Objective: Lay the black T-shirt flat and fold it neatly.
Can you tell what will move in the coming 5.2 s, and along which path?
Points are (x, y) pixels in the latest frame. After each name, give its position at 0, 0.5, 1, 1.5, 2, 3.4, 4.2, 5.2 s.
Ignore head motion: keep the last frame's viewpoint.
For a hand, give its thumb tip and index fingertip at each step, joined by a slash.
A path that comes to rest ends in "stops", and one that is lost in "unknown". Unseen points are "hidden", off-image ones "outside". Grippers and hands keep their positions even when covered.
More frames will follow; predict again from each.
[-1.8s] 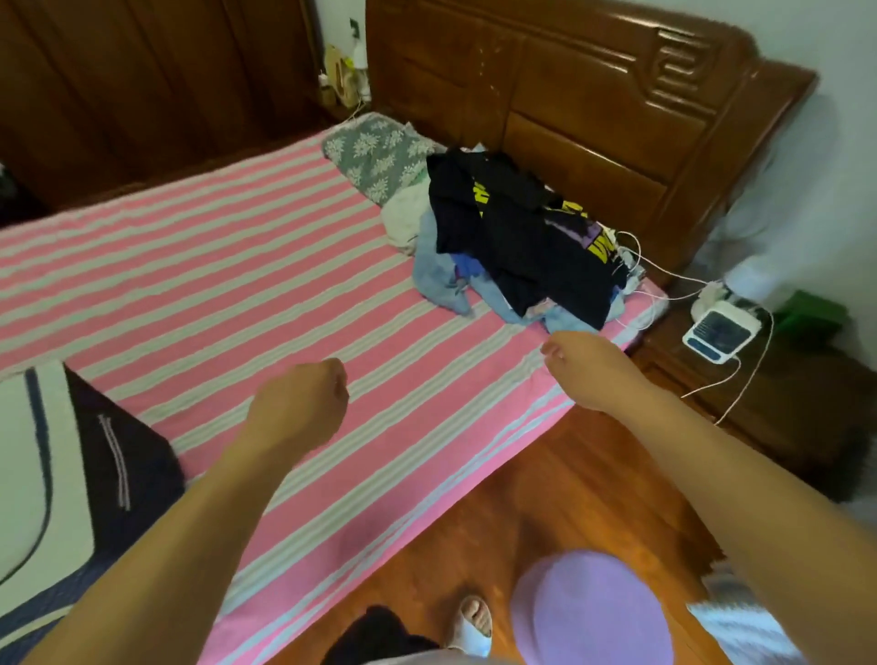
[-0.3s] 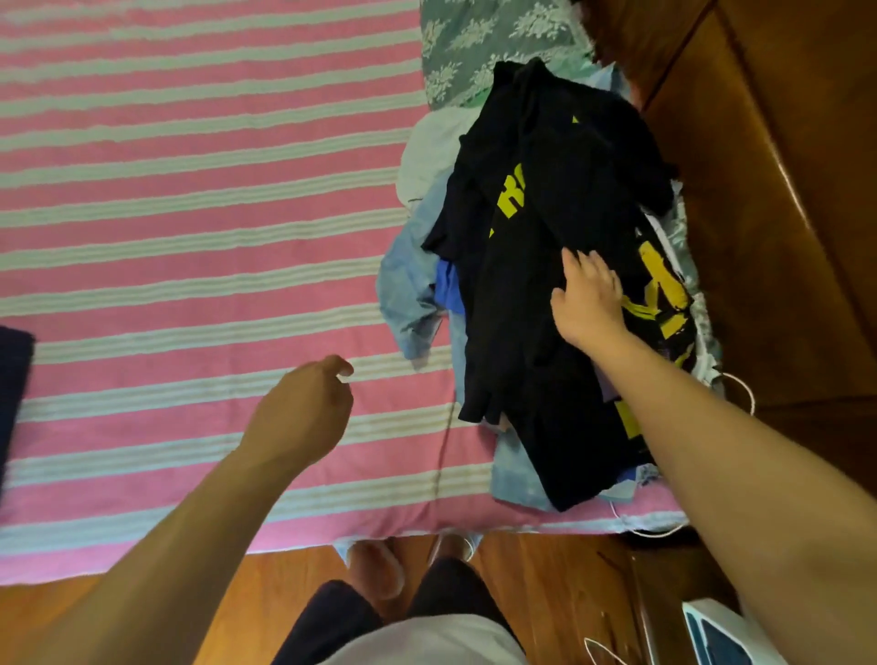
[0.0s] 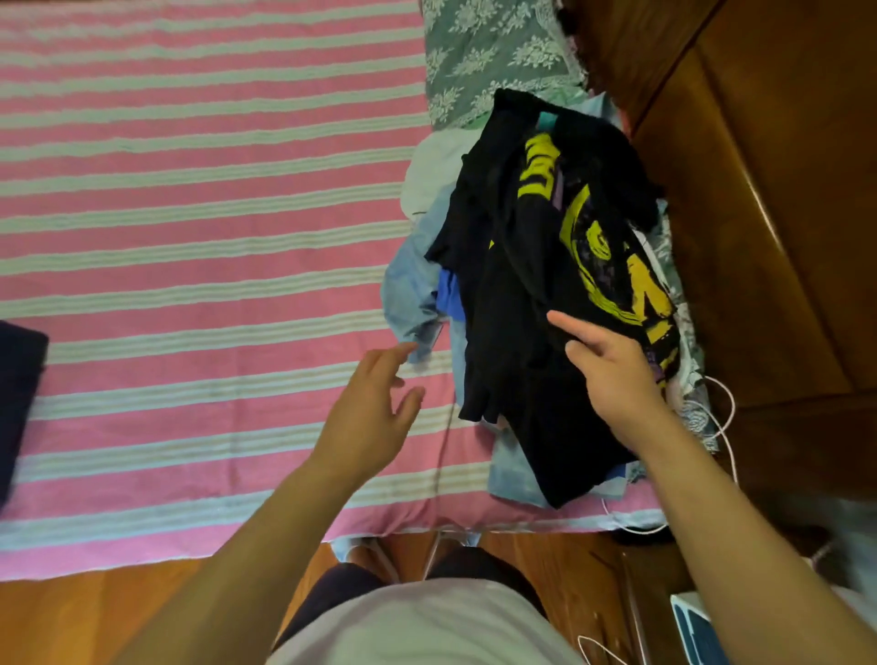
black T-shirt with yellow and purple print: (569, 261) (540, 351) (298, 489) (61, 427) (195, 401) outside outside outside
left hand: (424, 387)/(417, 341) (372, 326)/(389, 326) outside outside (91, 614)/(102, 592) outside outside outside
right hand: (569, 345)/(548, 312) (514, 264)/(486, 142) (280, 527)/(314, 424) (286, 500)/(328, 454) (336, 470)/(364, 473) (47, 279)/(42, 279) outside (139, 304)/(146, 299)

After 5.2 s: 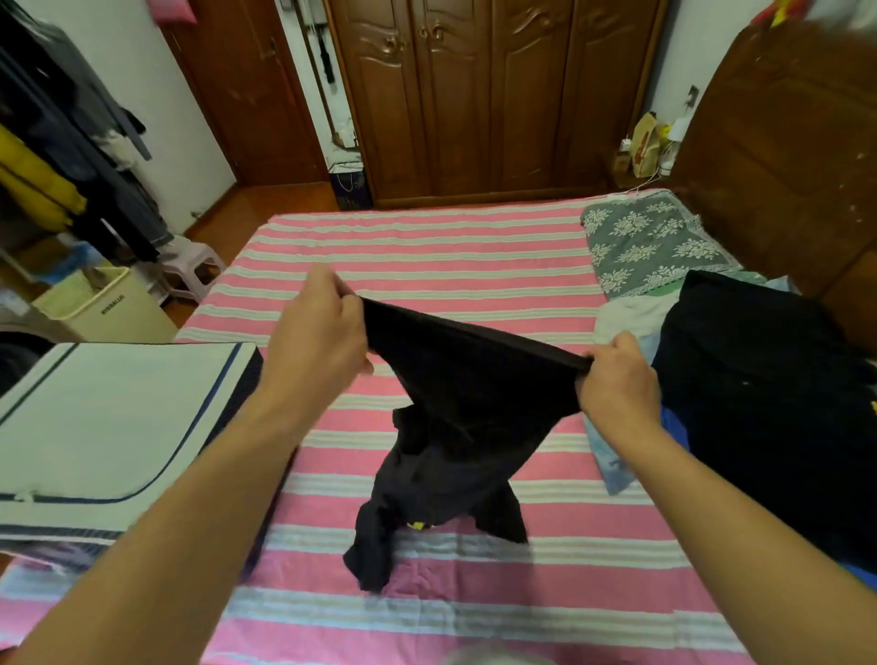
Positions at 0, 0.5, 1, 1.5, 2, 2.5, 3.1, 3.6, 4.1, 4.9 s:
black T-shirt with yellow and purple print: (452, 432) (421, 340) (446, 477) (466, 528) (456, 530) (466, 575) (441, 361) (431, 229) (446, 452) (446, 473)
left hand: (348, 292)/(356, 297) (69, 180)/(87, 154) (254, 551)/(256, 537) (270, 636)/(278, 623) outside/(242, 649) outside (227, 242)/(240, 225) (137, 196)/(151, 199) (307, 579)/(313, 577) (313, 594)/(313, 598)
right hand: (594, 372)/(590, 371) (649, 267)/(657, 263) (630, 421)/(623, 414) (709, 555)/(714, 556) (694, 597)/(692, 579) outside (678, 252)/(665, 247) (712, 124)/(715, 139) (579, 531)/(587, 537) (575, 586)/(580, 592)

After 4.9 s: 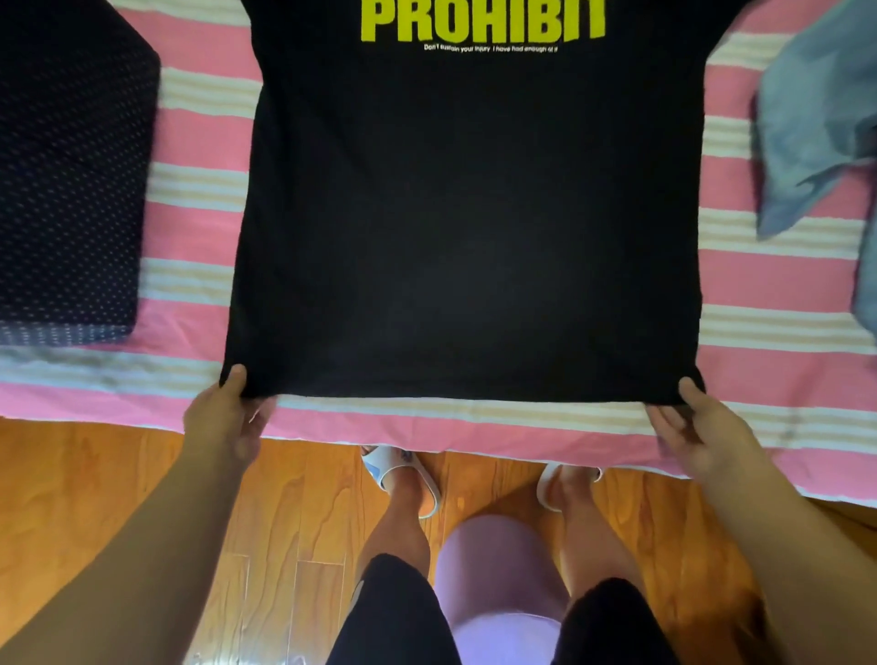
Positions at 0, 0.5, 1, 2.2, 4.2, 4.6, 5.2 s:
black T-shirt with yellow and purple print: (473, 185) (465, 202) (471, 209) (533, 157) (414, 204) (415, 195) (396, 208)
left hand: (246, 370)/(251, 372) (216, 410)/(208, 407) (257, 327)/(257, 311) outside unknown
right hand: (676, 382)/(672, 385) (661, 436)/(662, 437) (741, 394)/(754, 397) (807, 30)/(826, 26) (447, 410)/(442, 392) (482, 403)/(486, 385) (551, 408)/(545, 420)

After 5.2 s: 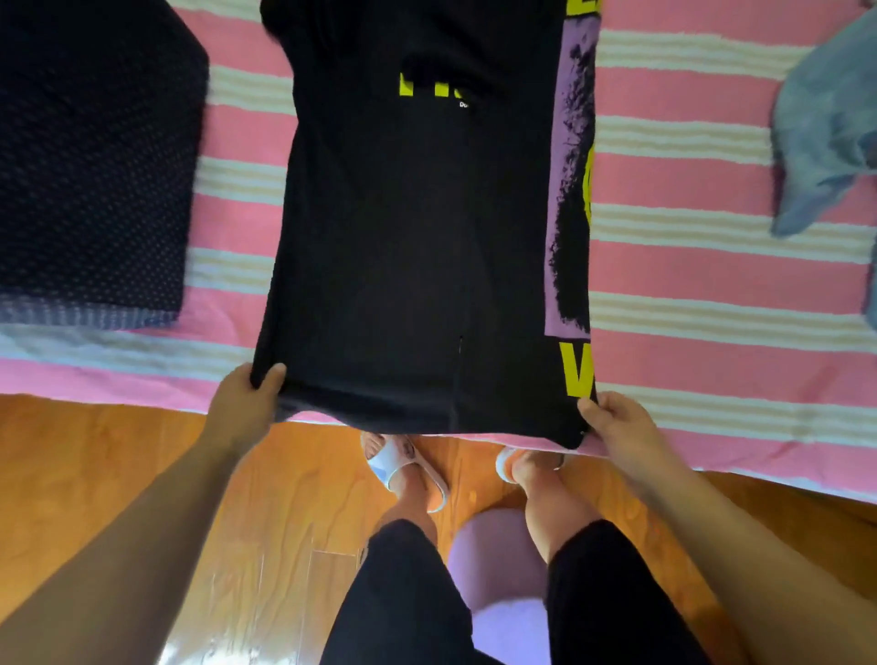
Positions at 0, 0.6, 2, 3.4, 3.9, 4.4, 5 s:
black T-shirt with yellow and purple print: (432, 206) (431, 230) (460, 131) (481, 191) (411, 179) (489, 203) (486, 197)
left hand: (284, 368)/(280, 382) (290, 420)/(277, 435) (388, 38)/(398, 48) (506, 134)/(481, 89) (493, 115)/(494, 116) (489, 168)/(492, 142) (497, 137)/(501, 100)
right hand: (578, 398)/(571, 410) (589, 453)/(578, 456) outside (584, 6)/(597, 1) outside (555, 10)/outside (555, 28)/(578, 42)

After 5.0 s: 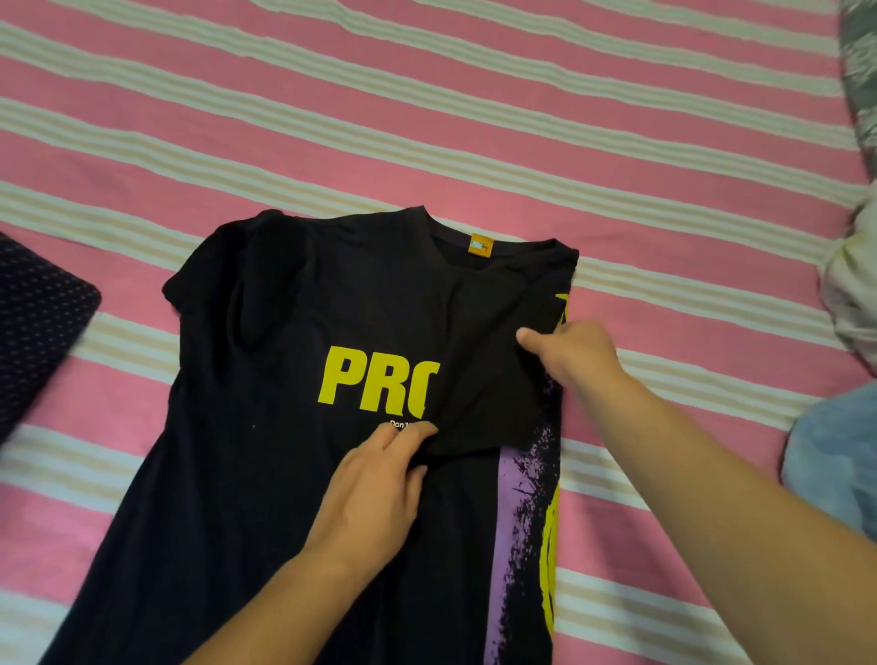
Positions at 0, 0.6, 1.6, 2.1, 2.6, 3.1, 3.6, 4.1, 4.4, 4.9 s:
black T-shirt with yellow and purple print: (404, 542) (301, 504) (377, 526) (340, 505) (338, 505) (289, 491) (308, 567) (307, 597) (300, 595) (382, 658)
left hand: (430, 462)/(439, 417) (442, 466)/(425, 463) (347, 404)/(348, 408) (175, 314)/(130, 301) (75, 353)/(108, 353) (133, 362)/(145, 351) outside/(149, 550) outside outside outside
right hand: (518, 330)/(544, 350) (462, 268)/(474, 268) (454, 355)/(473, 310) (455, 323)/(472, 281) (338, 325)/(350, 296) (182, 268)/(189, 257) (473, 361)/(458, 388) (400, 291)/(417, 282) (406, 359)/(424, 351) (615, 322)/(619, 287)

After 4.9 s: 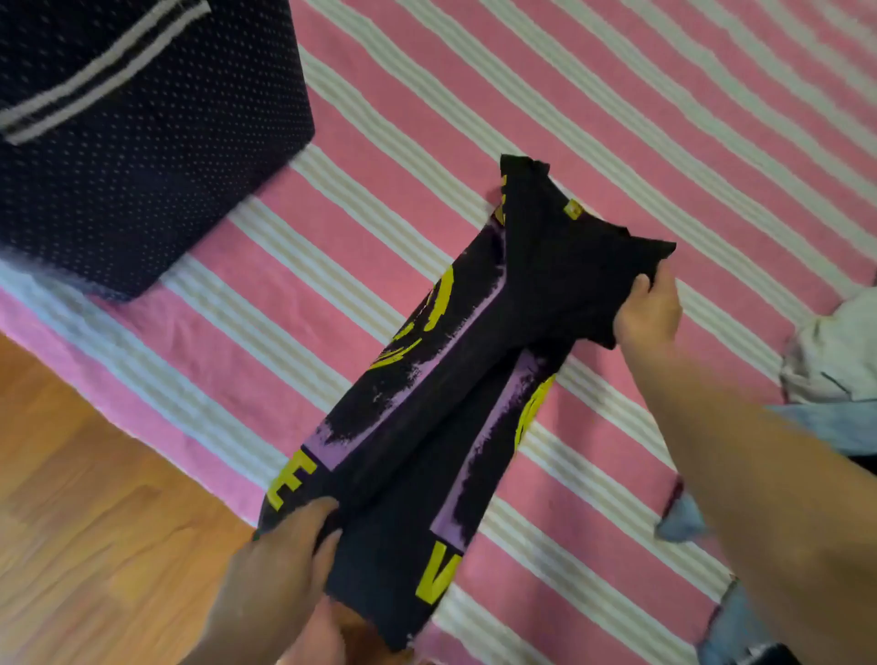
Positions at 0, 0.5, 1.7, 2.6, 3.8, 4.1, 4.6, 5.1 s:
black T-shirt with yellow and purple print: (445, 391) (461, 400) (468, 400) (473, 419) (494, 360) (517, 331) (518, 340) (512, 336)
left hand: (338, 541)/(336, 511) (348, 623)/(352, 587) (375, 627)/(380, 613) outside/(365, 653) (529, 234)/(558, 203) (558, 176)/(538, 174) (566, 273)/(566, 241) (561, 216)/(562, 200)
right hand: (643, 285)/(655, 268) (612, 310)/(605, 309) (609, 332)/(612, 313) (649, 328)/(670, 295) (615, 299)/(623, 300) (641, 309)/(655, 312) (645, 318)/(648, 331) (654, 328)/(646, 331)

